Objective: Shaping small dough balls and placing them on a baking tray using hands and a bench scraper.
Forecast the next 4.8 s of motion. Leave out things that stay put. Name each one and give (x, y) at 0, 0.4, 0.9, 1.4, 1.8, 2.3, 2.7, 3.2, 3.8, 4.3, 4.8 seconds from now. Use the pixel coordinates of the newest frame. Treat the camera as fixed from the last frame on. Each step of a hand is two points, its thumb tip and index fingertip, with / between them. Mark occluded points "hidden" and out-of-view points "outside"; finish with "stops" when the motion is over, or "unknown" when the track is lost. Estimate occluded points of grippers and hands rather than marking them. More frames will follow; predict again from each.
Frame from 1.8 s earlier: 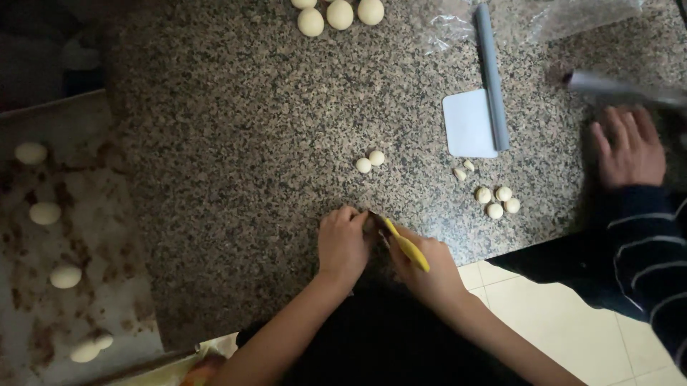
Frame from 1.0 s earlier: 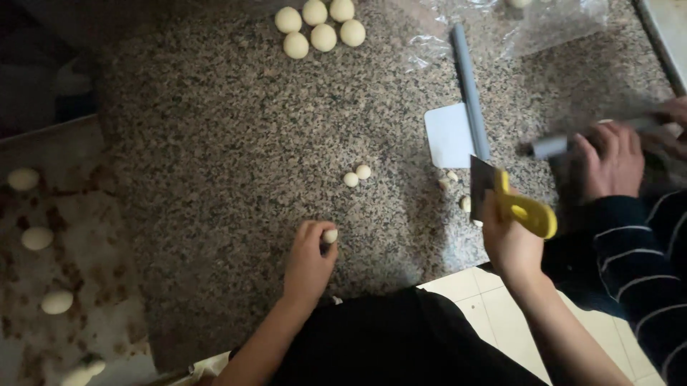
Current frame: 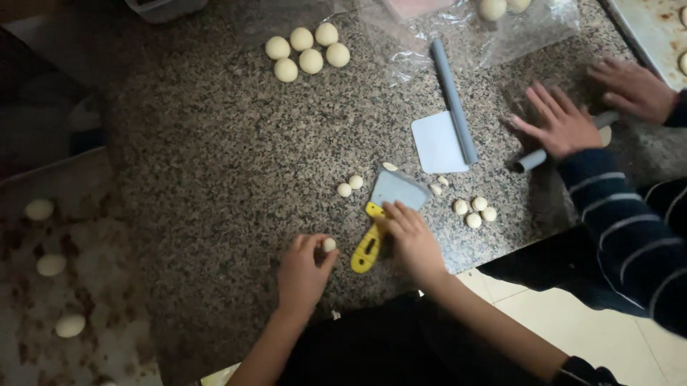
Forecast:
bench scraper with yellow handle: (384, 213) (398, 208) stops
small dough ball: (328, 244) (318, 241) hidden hidden hidden hidden hidden hidden (310, 279) (177, 305) (47, 331)
left hand: (336, 250)/(330, 240) (314, 258)/(285, 220) (220, 263)/(210, 258) (219, 263)/(209, 258) (220, 263)/(208, 258) (220, 264)/(211, 259) (216, 264)/(210, 258) (217, 265)/(209, 259) (268, 276)/(271, 263) (304, 283)/(306, 277) (64, 329)/(58, 327)
right hand: (389, 249)/(375, 216) (324, 233)/(313, 222) (309, 246)/(273, 236) (304, 234)/(272, 212) (316, 239)/(278, 229) (310, 240)/(272, 223) (309, 246)/(279, 236) (296, 243)/(268, 230) (332, 284)/(309, 252) (322, 253)/(308, 232) (313, 255)/(300, 233)

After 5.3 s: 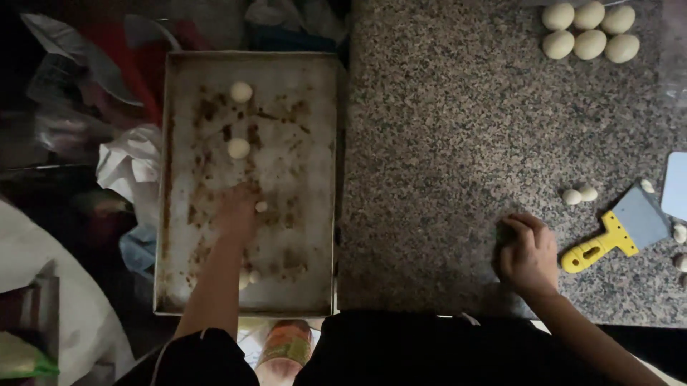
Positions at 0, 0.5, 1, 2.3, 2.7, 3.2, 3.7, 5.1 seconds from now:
small dough ball: (588, 194) (588, 194) (588, 194) (517, 203) (419, 179) (244, 142) (255, 150) (256, 146)
small dough ball: (572, 197) (572, 197) (572, 197) (497, 208) (519, 203) stops
left hand: (263, 216)/(260, 202) (244, 206)/(244, 200) (324, 181)/(306, 163) (513, 214)/(515, 186) (416, 174)/(403, 167) (253, 150)/(244, 143) (257, 158)/(257, 151) (517, 208)/(513, 185)
right hand: (507, 245)/(507, 221) (508, 243)/(505, 219) (503, 251)/(503, 223) (537, 244)/(548, 220) (545, 175)/(556, 155) (559, 150)/(571, 132) (560, 150)/(568, 131) (559, 153)/(575, 131)

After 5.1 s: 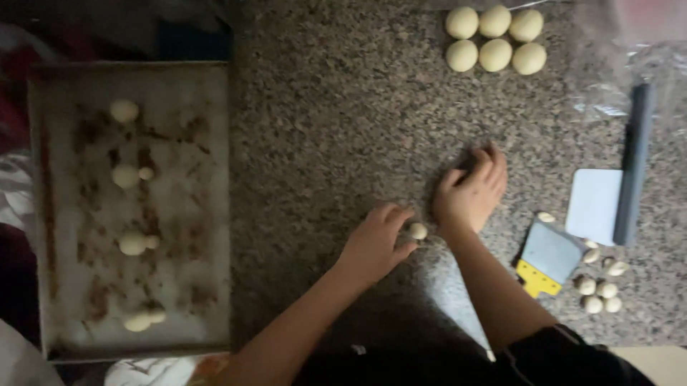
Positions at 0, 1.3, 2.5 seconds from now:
small dough ball: (418, 231) (153, 108) (135, 104)
left hand: (412, 241)/(411, 214) (144, 117)/(152, 105) (135, 175)/(92, 170)

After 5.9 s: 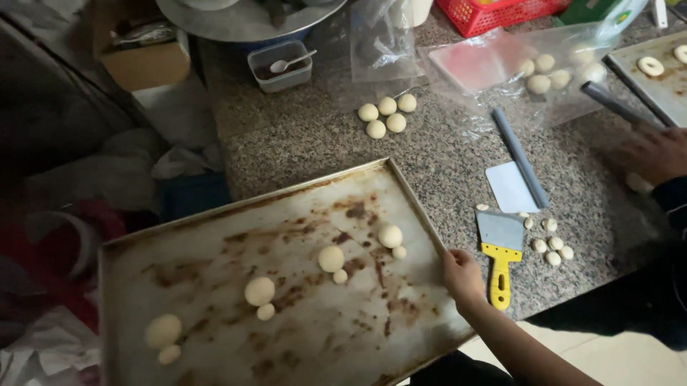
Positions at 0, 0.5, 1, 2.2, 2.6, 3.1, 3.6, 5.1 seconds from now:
bench scraper with yellow handle: (501, 251) (501, 251) (500, 257) (525, 276) (569, 261) (513, 243) (476, 207) (476, 207)
stained metal baking tray: (281, 295) (293, 273) (284, 278) (334, 263) stops
small dough ball: (265, 312) (273, 296) (260, 302) (285, 292) stops
small dough ball: (340, 277) (341, 270) (327, 277) (350, 264) stops
small dough ball: (399, 252) (399, 252) (380, 260) (406, 243) stops
small dough scrap: (482, 207) (482, 207) (482, 207) hidden (480, 234) (490, 274) (465, 271) (523, 273)
right hand: (443, 250)/(444, 254) (465, 276)/(470, 264) (498, 285)/(516, 261) (530, 307)/(539, 277) (555, 287)/(573, 270) (514, 271)/(516, 250) (495, 252)/(487, 242) (521, 278)/(517, 260)

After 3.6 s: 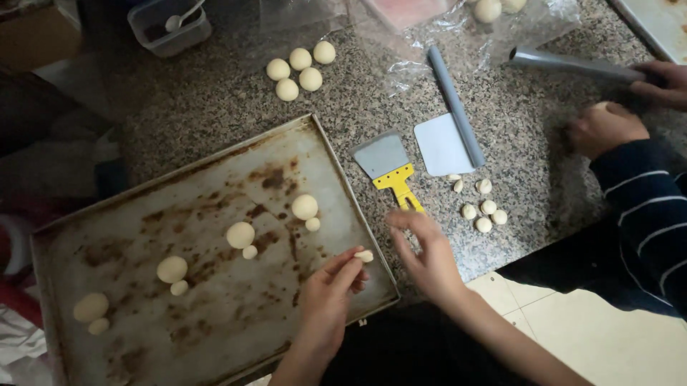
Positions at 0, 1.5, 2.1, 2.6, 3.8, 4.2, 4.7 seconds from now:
small dough scrap: (364, 255) (420, 258) (396, 261) (392, 261) (399, 292) (391, 290) (366, 285)
left hand: (359, 260)/(362, 250) (349, 265)/(346, 265) (389, 263)/(389, 257) (383, 265)/(383, 255) (392, 290)/(387, 270) (383, 290)/(384, 286) (357, 281)/(357, 268)
right hand: (392, 234)/(386, 221) (413, 264)/(410, 243) (400, 271)/(397, 257) (394, 270)/(397, 253) (397, 296)/(393, 287) (396, 296)/(386, 283) (373, 288)/(365, 280)

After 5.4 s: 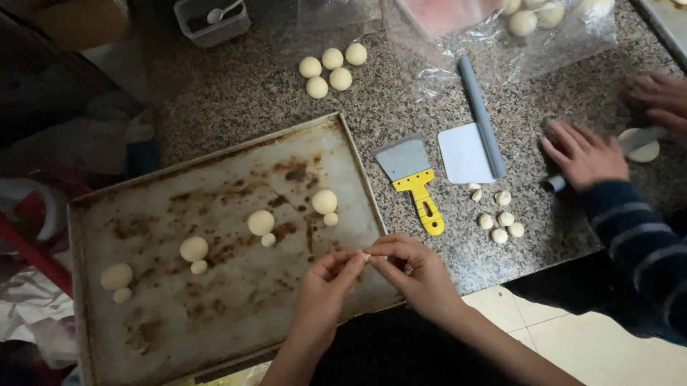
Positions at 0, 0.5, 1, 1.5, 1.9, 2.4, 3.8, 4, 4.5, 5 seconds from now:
small dough scrap: (366, 256) (367, 263) (367, 259) (366, 260) (366, 257) (368, 261) (376, 266) (374, 268) (373, 261) (368, 262)
left hand: (360, 259)/(361, 255) (361, 258)/(366, 252) (363, 260)/(363, 255) (359, 258)/(364, 256) (366, 264)/(364, 252) (364, 265)/(373, 262) (373, 273)/(384, 267) (371, 273)/(378, 267) (363, 263)/(376, 263) (358, 261)/(366, 279)
right hand: (372, 261)/(362, 254) (372, 265)/(367, 267) (372, 262)/(367, 260) (373, 260)/(370, 268) (372, 260)/(367, 261) (371, 265)/(374, 267) (384, 262)/(369, 259) (382, 266)/(366, 262) (374, 269)/(364, 255) (367, 271)/(362, 258)

